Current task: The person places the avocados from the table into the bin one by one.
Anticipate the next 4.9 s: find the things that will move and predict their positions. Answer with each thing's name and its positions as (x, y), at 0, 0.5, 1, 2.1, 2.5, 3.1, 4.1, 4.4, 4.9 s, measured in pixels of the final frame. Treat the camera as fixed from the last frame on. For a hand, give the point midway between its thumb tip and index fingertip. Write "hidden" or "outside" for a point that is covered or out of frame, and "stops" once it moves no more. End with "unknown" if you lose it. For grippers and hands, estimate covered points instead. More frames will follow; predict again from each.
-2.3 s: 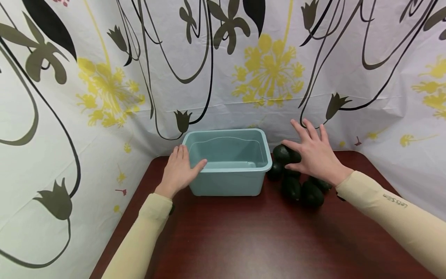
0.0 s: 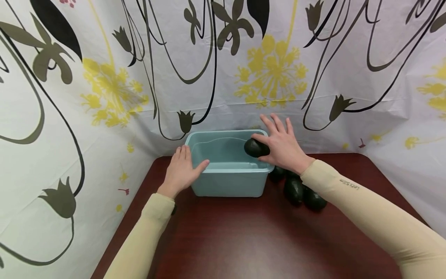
dark green avocado: (256, 148) (252, 151) (251, 152) (249, 155) (243, 162) stops
right hand: (259, 148) (256, 153) (255, 154) (254, 157) (254, 156) (258, 154) (273, 152) unknown

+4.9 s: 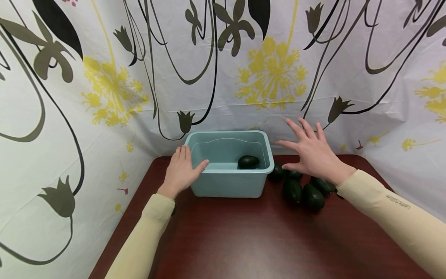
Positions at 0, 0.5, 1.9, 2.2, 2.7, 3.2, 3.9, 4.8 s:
right hand: (285, 156) (290, 162) (294, 183) (294, 184) (295, 187) (295, 188) (301, 190) (301, 189)

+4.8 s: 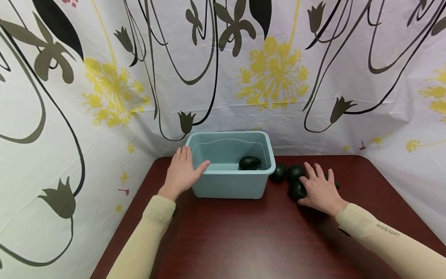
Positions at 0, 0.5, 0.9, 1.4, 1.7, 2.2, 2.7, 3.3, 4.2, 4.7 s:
dark green avocado: (299, 191) (298, 188) (297, 184) (299, 179) (299, 178) (299, 173) (299, 165) (296, 157) (282, 146) (268, 144)
right hand: (303, 190) (302, 187) (301, 185) (302, 180) (302, 178) (303, 172) (302, 165) (299, 156) (285, 145) (272, 144)

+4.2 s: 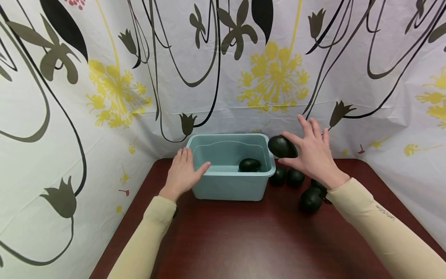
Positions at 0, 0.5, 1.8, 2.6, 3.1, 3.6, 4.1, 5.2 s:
dark green avocado: (283, 147) (270, 145) (242, 153) (236, 155) (221, 168) stops
right hand: (285, 147) (273, 146) (248, 155) (242, 157) (241, 158) (241, 157) (245, 156) (261, 158)

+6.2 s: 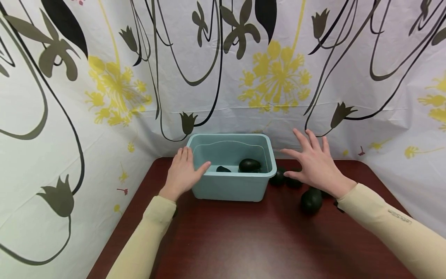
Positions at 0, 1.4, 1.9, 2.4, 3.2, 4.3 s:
right hand: (287, 163) (305, 192) (309, 197) (311, 200) (313, 202) (315, 202)

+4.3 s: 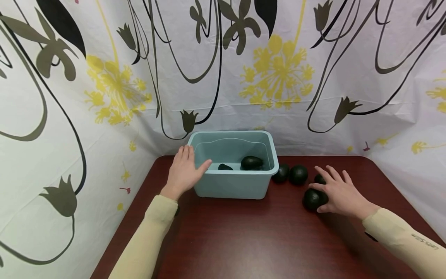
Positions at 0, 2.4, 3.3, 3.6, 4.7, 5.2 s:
dark green avocado: (315, 199) (318, 186) (312, 178) (308, 175) (295, 167) (290, 164)
right hand: (318, 199) (318, 188) (313, 180) (310, 176) (296, 167) (292, 164)

